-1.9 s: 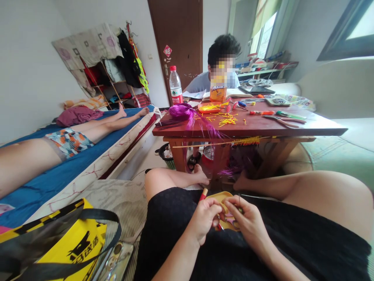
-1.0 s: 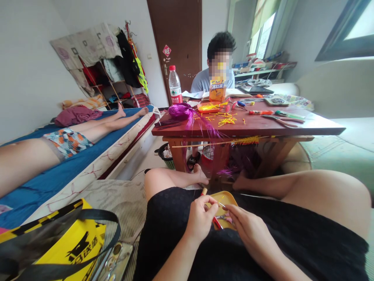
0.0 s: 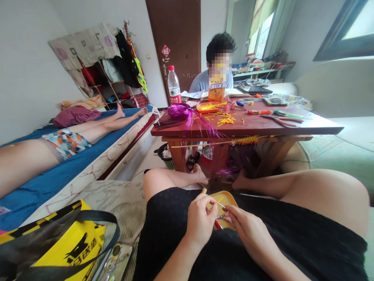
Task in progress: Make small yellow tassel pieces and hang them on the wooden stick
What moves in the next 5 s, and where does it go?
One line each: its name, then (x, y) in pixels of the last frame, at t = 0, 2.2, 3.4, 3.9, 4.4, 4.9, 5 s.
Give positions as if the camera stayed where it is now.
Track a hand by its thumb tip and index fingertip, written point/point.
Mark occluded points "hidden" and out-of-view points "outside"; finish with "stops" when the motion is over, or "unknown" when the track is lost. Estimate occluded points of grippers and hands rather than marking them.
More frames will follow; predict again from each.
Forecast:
red thread spool with wooden ends: (203, 192) (231, 239) hidden outside outside outside outside
green-handled needle tool: (224, 207) hidden (233, 259) hidden hidden hidden (239, 259)
left hand: (215, 205)/(219, 209) (256, 272)/(241, 237) (233, 280)/outside outside (253, 272)/(244, 270) (257, 261)/(255, 262) outside
right hand: (231, 213)/(221, 212) (245, 233)/(248, 252) (228, 266)/(247, 274) (235, 248)/(246, 265) (267, 234)/(269, 252) (245, 256)/(259, 272) (238, 261)/(256, 273)

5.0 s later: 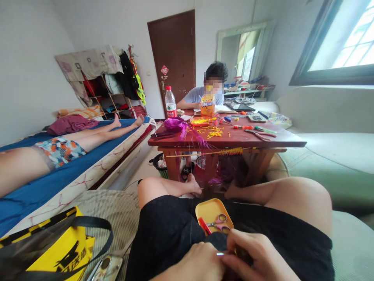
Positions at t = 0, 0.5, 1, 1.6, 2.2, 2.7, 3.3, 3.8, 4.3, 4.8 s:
red thread spool with wooden ends: outside outside outside outside (185, 202) (188, 201) (192, 199) stops
green-handled needle tool: (223, 254) hidden hidden hidden (283, 216) (263, 206) (233, 207) (217, 211) (218, 226) (218, 226)
small pink-handled scissors: (219, 224) (219, 224) (219, 224) (219, 224) (219, 224) (219, 224) (219, 224) (219, 224) (233, 218) (221, 224)
left hand: (234, 278)/outside outside outside outside (182, 185)/(189, 190) (197, 190)/(193, 187) (215, 201)/(214, 209) (192, 195)/(189, 204) (197, 199)/(195, 209) (208, 207)/(206, 216)
right hand: (221, 255)/(236, 265) (216, 249)/(227, 266) (217, 244)/(227, 257) (222, 235)/(231, 253) (281, 185)/(288, 200) (255, 182)/(260, 195) (225, 197)/(225, 205) (216, 221)/(218, 218) (241, 224)/(239, 224) (220, 233)/(221, 238)

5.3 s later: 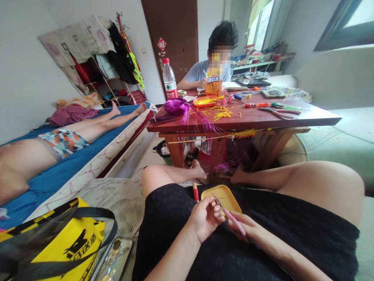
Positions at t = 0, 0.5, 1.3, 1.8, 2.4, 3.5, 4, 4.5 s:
small pink-handled scissors: (230, 216) (229, 216) (230, 216) (235, 212) (230, 204) (221, 199) (223, 201) (226, 202)
left hand: (214, 198)/(212, 206) (214, 199)/(212, 206) (215, 199)/(214, 206) (221, 191)/(226, 193) (204, 183)/(209, 186) (201, 175)/(200, 184) (198, 169)/(197, 177) (196, 169)/(196, 176)
right hand: (227, 221)/(224, 227) (227, 219)/(223, 228) (227, 218)/(224, 226) (229, 207)/(237, 226) (230, 206)/(232, 203) (225, 202)/(223, 207) unknown

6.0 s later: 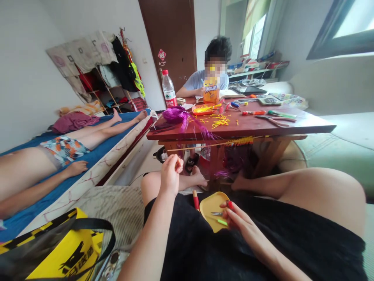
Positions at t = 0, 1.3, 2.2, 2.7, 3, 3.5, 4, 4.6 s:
red lighter: (231, 208) (228, 231) stops
left hand: (181, 158)/(180, 167) (220, 217)/(218, 230) stops
right hand: (226, 208)/(221, 209) (227, 212)/(229, 236) (228, 214)/(228, 235) (229, 213)/(227, 233) (229, 214)/(228, 234) stops

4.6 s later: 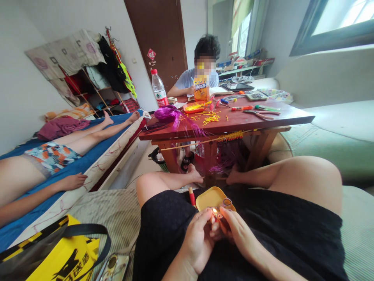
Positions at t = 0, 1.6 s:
left hand: (213, 210)/(212, 223) (202, 208)/(208, 222)

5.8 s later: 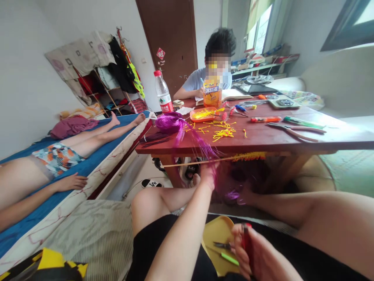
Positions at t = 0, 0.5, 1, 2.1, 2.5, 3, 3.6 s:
red lighter: (248, 244) (260, 277) outside outside (258, 277) (231, 239) hidden
left hand: (214, 157)/(216, 158) (247, 261)/(252, 260) (247, 271)/(254, 278) (228, 253)/(234, 248) (227, 254)/(234, 250) (195, 228)/(199, 227) (177, 168)/(181, 166)
right hand: (246, 228)/(231, 238) (260, 247)/outside (263, 265)/outside (250, 250)/outside (248, 251)/outside (232, 249)/(230, 237) (232, 243)/(223, 238)

